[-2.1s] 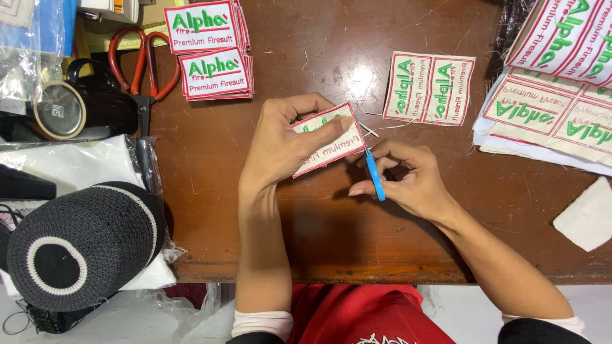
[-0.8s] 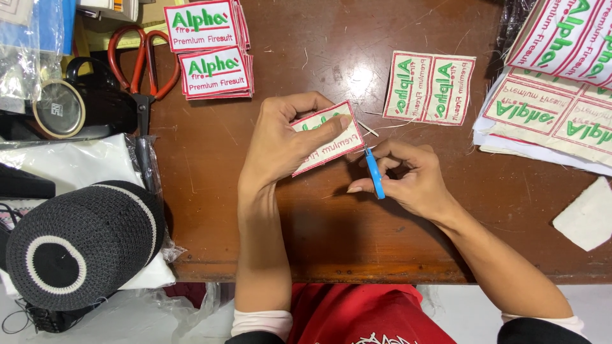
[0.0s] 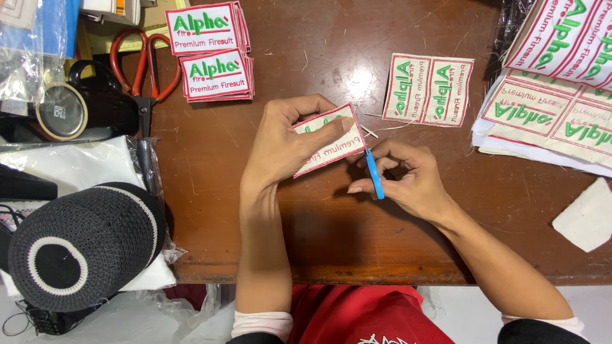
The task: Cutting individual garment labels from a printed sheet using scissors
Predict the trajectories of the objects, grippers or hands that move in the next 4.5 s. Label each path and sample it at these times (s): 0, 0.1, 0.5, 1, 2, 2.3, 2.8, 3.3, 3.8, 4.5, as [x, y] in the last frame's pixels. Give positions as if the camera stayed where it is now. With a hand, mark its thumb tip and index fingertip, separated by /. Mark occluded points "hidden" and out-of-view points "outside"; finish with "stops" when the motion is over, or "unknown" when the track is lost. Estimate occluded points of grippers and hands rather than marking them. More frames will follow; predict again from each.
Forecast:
small blue-handled scissors: [369, 154] [370, 155] [373, 148] [411, 122] [415, 130] [417, 134] [422, 127] [400, 146] [389, 157] [401, 153]
single red-bordered Alpha label: [326, 140] [327, 141] [330, 141] [333, 130] [347, 156] [352, 161] [355, 154] [363, 171] [346, 179] [321, 191]
left hand: [349, 124]/[348, 123] [349, 124]/[348, 125] [354, 126]/[354, 125] [350, 118]/[349, 112] [360, 146]/[359, 132] [362, 163]/[365, 145] [346, 169]/[350, 132] [321, 157]/[346, 156] [339, 177]/[336, 160] [330, 183]/[325, 178]
right hand: [351, 188]/[363, 167] [351, 189]/[362, 168] [356, 180]/[366, 159] [378, 147]/[394, 129] [375, 160]/[395, 134] [377, 158]/[400, 145] [386, 152]/[417, 142] [369, 174]/[389, 150] [360, 186]/[381, 165] [366, 183]/[383, 147]

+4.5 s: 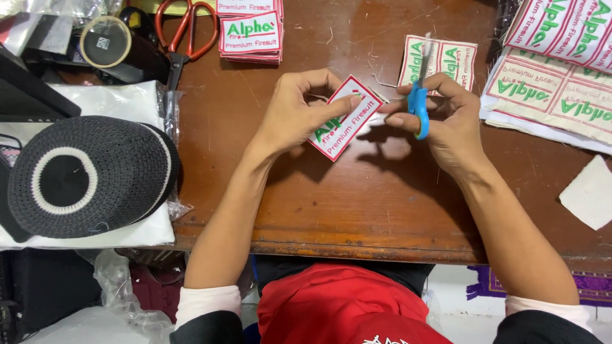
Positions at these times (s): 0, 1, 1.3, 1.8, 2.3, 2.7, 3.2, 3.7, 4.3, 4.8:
small blue-handled scissors: [419, 90] [414, 99] [432, 85] [419, 93] [418, 92] [426, 89] [399, 109] [413, 101] [398, 129] [394, 136]
single red-bordered Alpha label: [345, 118] [350, 138] [350, 138] [349, 143] [348, 144] [350, 124] [362, 146] [366, 134] [344, 135] [343, 138]
left hand: [356, 107]/[350, 105] [369, 125]/[358, 130] [365, 126]/[357, 130] [368, 132]/[354, 135] [365, 133]/[355, 134] [364, 115]/[352, 112] [377, 124]/[376, 116] [376, 102]/[375, 101] [365, 93]/[364, 92] [366, 100]/[364, 98]
right hand: [385, 120]/[401, 90] [383, 130]/[411, 106] [397, 113]/[428, 93] [388, 121]/[415, 99] [387, 122]/[413, 100] [391, 122]/[416, 99] [375, 132]/[396, 104] [382, 117]/[405, 98] [393, 172]/[406, 145] [391, 175]/[404, 153]

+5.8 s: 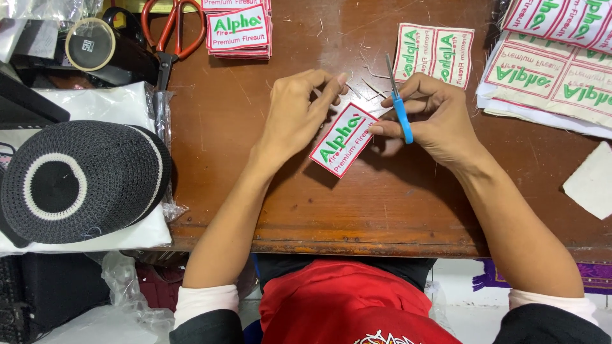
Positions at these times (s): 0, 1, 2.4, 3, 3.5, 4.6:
single red-bordered Alpha label: [343, 140] [347, 144] [350, 153] [354, 152] [368, 142] [374, 140]
left hand: [343, 82]/[341, 95] [345, 83]/[350, 97] [351, 114]/[352, 110] [338, 113]/[346, 120] [360, 114]/[358, 112] [364, 110]/[361, 112]
right hand: [373, 130]/[391, 106] [374, 141]/[391, 115] [374, 145]/[388, 115] [374, 144]/[389, 116] [372, 132]/[396, 111] [370, 129]/[399, 110]

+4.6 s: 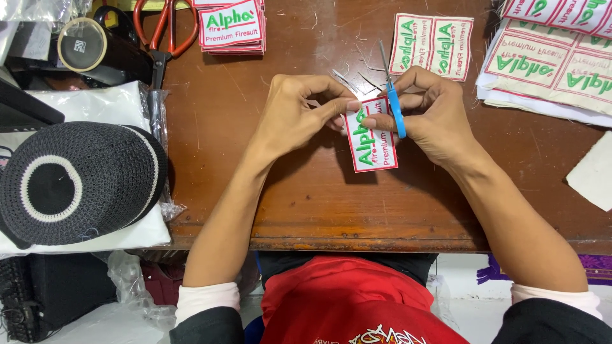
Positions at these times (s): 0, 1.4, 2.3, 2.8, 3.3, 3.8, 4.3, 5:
small blue-handled scissors: [391, 90] [396, 86] [418, 91] [414, 85] [389, 103] [375, 115] stops
single red-bordered Alpha label: [371, 134] [373, 132] [372, 128] [378, 120] [315, 82] stops
left hand: [360, 103]/[356, 105] [338, 80]/[353, 84] [363, 109]/[399, 124] [379, 129]/[400, 104] [340, 88]/[331, 80] [342, 86]/[332, 81] [343, 83]/[332, 80] [340, 81]/[329, 80]
right hand: [367, 123]/[396, 103] [371, 120]/[400, 98] [380, 110]/[404, 82] [383, 114]/[401, 81] [373, 143]/[384, 106] [362, 158]/[372, 127] [362, 154]/[371, 125] [358, 154]/[368, 124]

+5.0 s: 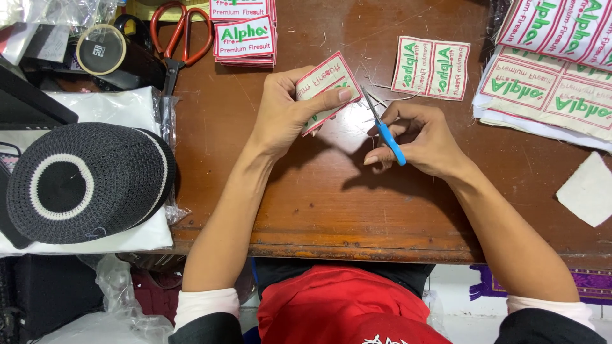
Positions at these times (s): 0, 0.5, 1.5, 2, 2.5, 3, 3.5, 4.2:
small blue-handled scissors: [381, 124] [379, 121] [383, 116] [414, 94] [417, 93] [398, 108] [379, 122] [378, 118]
single red-bordered Alpha label: [326, 93] [330, 95] [336, 99] [339, 101] [350, 107] [324, 80] [318, 76] [318, 76]
left hand: [351, 94]/[339, 93] [356, 97]/[344, 95] [360, 101]/[347, 99] [357, 107]/[356, 92] [368, 123]/[352, 57] [368, 97]/[354, 92] [362, 88]/[350, 86] [364, 87]/[352, 86]
right hand: [363, 164]/[373, 136] [366, 160]/[375, 136] [365, 147]/[378, 127] [379, 117]/[396, 97] [386, 120]/[416, 102] [369, 140]/[387, 115] [358, 154]/[371, 130] [359, 148]/[373, 130]

